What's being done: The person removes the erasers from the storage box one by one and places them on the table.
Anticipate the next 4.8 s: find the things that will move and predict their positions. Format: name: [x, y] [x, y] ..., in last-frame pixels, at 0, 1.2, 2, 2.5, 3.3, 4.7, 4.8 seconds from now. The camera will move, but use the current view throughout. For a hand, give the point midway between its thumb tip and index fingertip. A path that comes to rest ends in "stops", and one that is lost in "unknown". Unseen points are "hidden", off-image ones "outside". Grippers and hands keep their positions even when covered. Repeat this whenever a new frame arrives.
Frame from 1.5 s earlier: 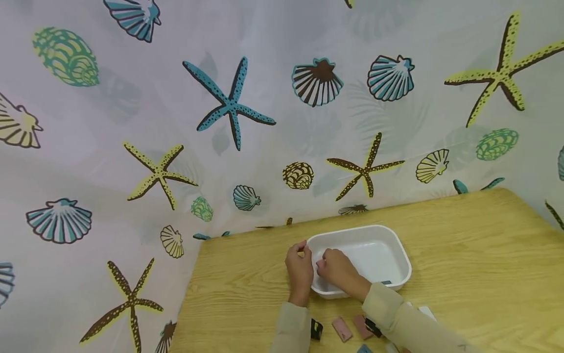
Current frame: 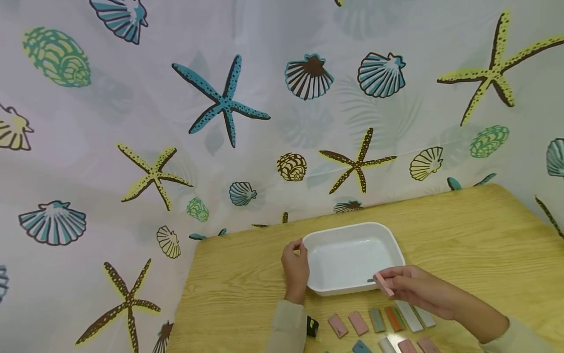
pink eraser: [383, 284] hidden [448, 341] [449, 343] [452, 347] stops
left hand: [304, 238] [304, 237] [303, 238] [303, 239] [299, 237] [330, 313] [333, 316]

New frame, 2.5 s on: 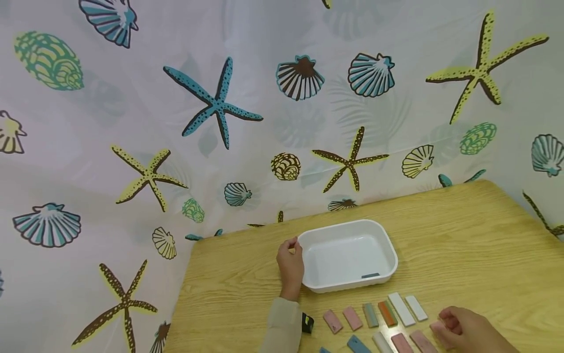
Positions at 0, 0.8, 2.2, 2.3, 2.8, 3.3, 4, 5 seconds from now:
pink eraser with dark mark: [332, 322] [332, 322] [332, 320] [332, 320] [334, 319] [343, 317] [350, 314] [349, 312]
long white eraser: [401, 309] [401, 309] [401, 309] [401, 309] [401, 309] [398, 308] [390, 309] [390, 307]
short white eraser: [416, 308] [416, 308] [415, 307] [415, 307] [414, 306] [408, 308] [400, 309] [401, 308]
left hand: [299, 237] [294, 236] [327, 309] [330, 312] [335, 313] [342, 310] [349, 307] [324, 319]
right hand: [429, 314] [428, 296] [411, 298] [410, 299] [406, 300] [400, 302] [391, 303] [416, 307]

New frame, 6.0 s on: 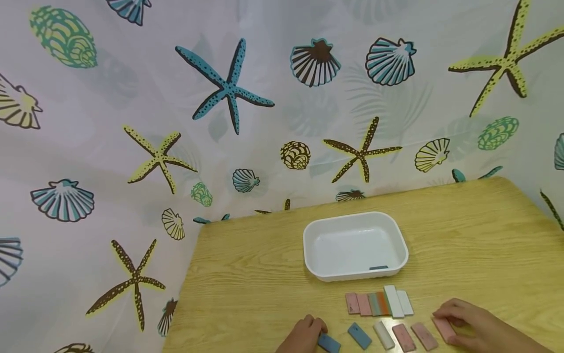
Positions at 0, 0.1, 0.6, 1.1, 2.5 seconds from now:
pink eraser: [445, 329] [444, 329] [439, 331] [433, 332] [424, 340]
blue eraser: [329, 343] [330, 344] [336, 342] [347, 339] [361, 336]
blue eraser: [360, 335] [360, 335] [360, 335] [359, 335] [374, 336]
dusty pink eraser: [424, 335] [424, 335] [424, 335] [422, 336] [411, 341]
left hand: [330, 336] [332, 336] [339, 334] [351, 332] [363, 328]
right hand: [434, 320] [434, 320] [429, 322] [423, 324] [412, 330]

